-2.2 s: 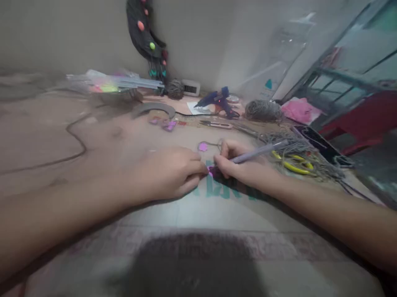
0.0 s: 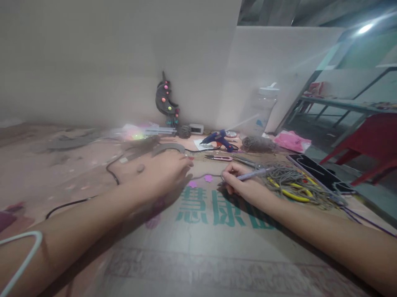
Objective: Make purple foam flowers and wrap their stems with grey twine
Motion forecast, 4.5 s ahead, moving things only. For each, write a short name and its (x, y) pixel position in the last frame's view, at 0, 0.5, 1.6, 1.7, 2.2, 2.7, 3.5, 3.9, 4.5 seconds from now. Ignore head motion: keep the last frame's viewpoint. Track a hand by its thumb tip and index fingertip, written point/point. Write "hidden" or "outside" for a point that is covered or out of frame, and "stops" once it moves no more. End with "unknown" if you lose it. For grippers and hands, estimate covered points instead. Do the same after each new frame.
lavender pen: (247, 176) (248, 178) (245, 179) (245, 180) (246, 179) (248, 176) (245, 184) stops
purple foam flower: (182, 162) (182, 162) (181, 160) (181, 161) (186, 161) (194, 172) (215, 201) stops
right hand: (221, 174)/(226, 180) (220, 175)/(224, 182) (218, 178)/(222, 183) (218, 178)/(222, 183) (218, 178)/(221, 183) (223, 169)/(225, 178) (212, 189)/(226, 190) (213, 187)/(225, 191) (216, 188)/(226, 192)

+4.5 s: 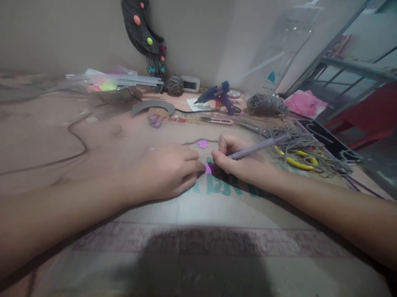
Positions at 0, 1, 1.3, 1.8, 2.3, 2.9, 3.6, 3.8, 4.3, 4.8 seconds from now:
lavender pen: (247, 151) (247, 149) (248, 149) (247, 146) (251, 144) (253, 149) (251, 153) (250, 155) (188, 141) (138, 130)
purple foam flower: (208, 168) (209, 169) (209, 169) (209, 169) (212, 170) (197, 155) (179, 136) stops
left hand: (200, 173)/(203, 172) (200, 173)/(202, 173) (200, 173)/(203, 173) (201, 173)/(202, 172) (207, 174)/(216, 161) (184, 149)/(191, 152) (220, 214)/(226, 215) (219, 183)/(228, 158) (172, 122)/(190, 117) unknown
right hand: (212, 154)/(225, 159) (212, 155)/(226, 159) (214, 153)/(227, 158) (211, 148)/(225, 154) (220, 139)/(221, 138) (217, 142)/(218, 142) (219, 141)/(218, 139) (219, 146)/(215, 147) (219, 148)/(211, 138) (218, 141)/(213, 138)

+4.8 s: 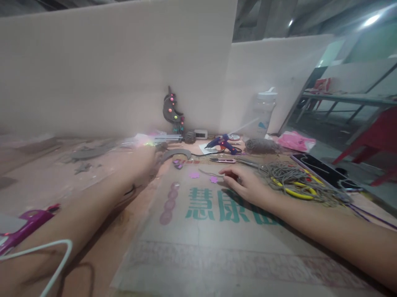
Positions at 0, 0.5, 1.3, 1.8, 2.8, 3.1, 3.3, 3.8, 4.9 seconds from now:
lavender pen: (170, 173) (145, 168) stops
strand of grey twine: (210, 174) (220, 176) (221, 173) (223, 174) (221, 174) (221, 174) (221, 174) (221, 175) (232, 178)
smartphone in purple case: (324, 172) (324, 172) (324, 172) (324, 172) (324, 172) (324, 172) (324, 172) (324, 172) (302, 160)
right hand: (224, 177)/(220, 175) (225, 177)/(223, 174) (229, 170)/(230, 172) (229, 171)/(229, 173) (228, 172)/(228, 175) (228, 173)/(228, 175) (228, 173)/(229, 176) (228, 174)/(227, 176) (293, 167)/(303, 167)

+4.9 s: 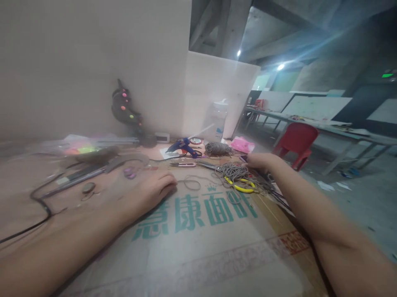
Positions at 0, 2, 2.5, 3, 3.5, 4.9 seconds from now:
smartphone in purple case: (246, 160) (249, 151) (234, 174) (233, 174) (233, 174) (227, 164)
right hand: (241, 166)/(247, 166) (247, 158)/(250, 146) (228, 169)/(229, 157) unknown

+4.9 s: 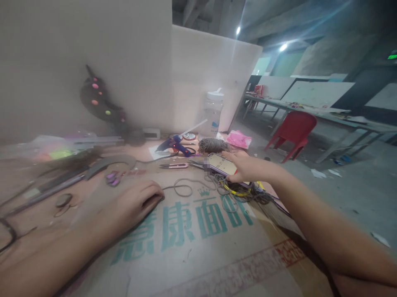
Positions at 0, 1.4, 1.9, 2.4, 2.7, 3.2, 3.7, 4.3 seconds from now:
purple foam flower: hidden hidden hidden hidden hidden (144, 182) (153, 212) (146, 201)
strand of grey twine: (182, 187) (183, 187) (183, 188) (174, 189) (157, 185) (158, 182) (159, 185) (160, 190)
smartphone in purple case: (222, 165) hidden hidden hidden (255, 170) stops
loose tangle of grey twine: (239, 187) hidden (231, 161) (202, 183) (203, 170) stops
left hand: (161, 197)/(162, 198) (161, 195)/(164, 198) (162, 194)/(163, 197) (152, 181)/(158, 180) (148, 183)/(152, 183) (142, 179)/(148, 174) (158, 196)/(168, 194) (157, 192)/(159, 199)

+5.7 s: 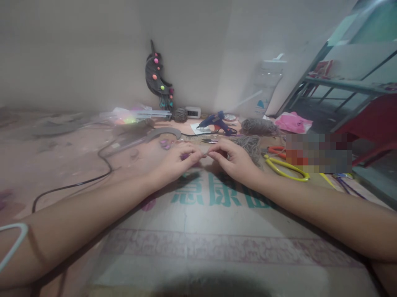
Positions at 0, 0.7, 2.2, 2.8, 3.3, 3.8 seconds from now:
left hand: (205, 153)/(205, 160) (182, 136)/(185, 147) (204, 161)/(200, 164) (204, 161)/(200, 162) (205, 162)/(201, 164) (205, 160)/(205, 166)
right hand: (209, 152)/(208, 156) (209, 154)/(208, 158) (209, 153)/(210, 158) (207, 165)/(200, 147) (208, 157)/(208, 160) (208, 161)/(207, 164)

